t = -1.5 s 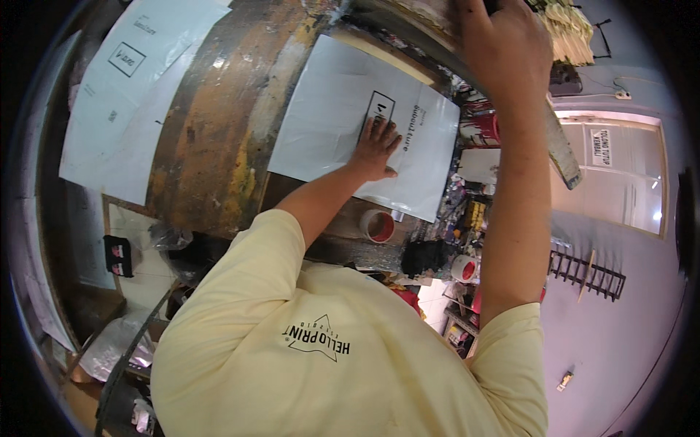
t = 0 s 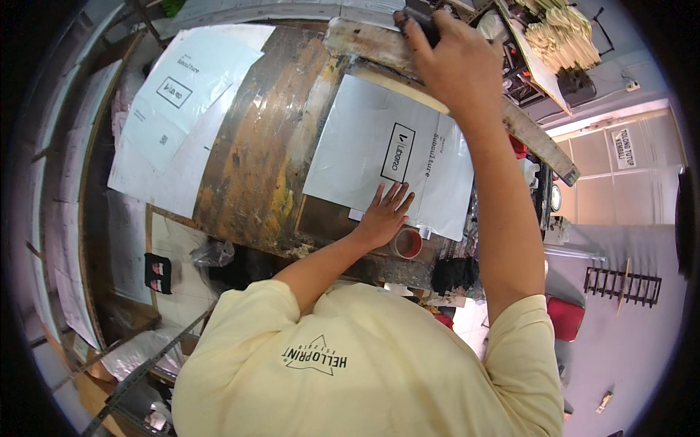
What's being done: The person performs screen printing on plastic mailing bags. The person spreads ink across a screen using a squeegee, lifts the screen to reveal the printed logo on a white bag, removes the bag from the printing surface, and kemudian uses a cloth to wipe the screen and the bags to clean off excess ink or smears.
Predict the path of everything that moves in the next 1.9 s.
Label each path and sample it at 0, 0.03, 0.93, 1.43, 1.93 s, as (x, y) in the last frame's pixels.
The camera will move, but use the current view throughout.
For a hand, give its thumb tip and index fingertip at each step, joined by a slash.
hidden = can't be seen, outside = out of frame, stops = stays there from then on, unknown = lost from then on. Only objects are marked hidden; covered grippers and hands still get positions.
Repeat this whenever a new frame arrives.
wooden screen printing frame: (421, 55) (418, 57) (417, 139) (427, 156) (429, 150)
black ink-covered squeegee: (424, 26) (422, 27) (349, 180) (376, 192) (344, 182)
left hand: (406, 217)/(411, 197) (408, 216)/(413, 195) (323, 187)/(360, 182) (298, 189)/(335, 169) (304, 186)/(341, 169)
right hand: (403, 26)/(433, 31) (403, 29)/(433, 33) (345, 199)/(362, 170) (375, 232)/(396, 201) (349, 201)/(350, 185)

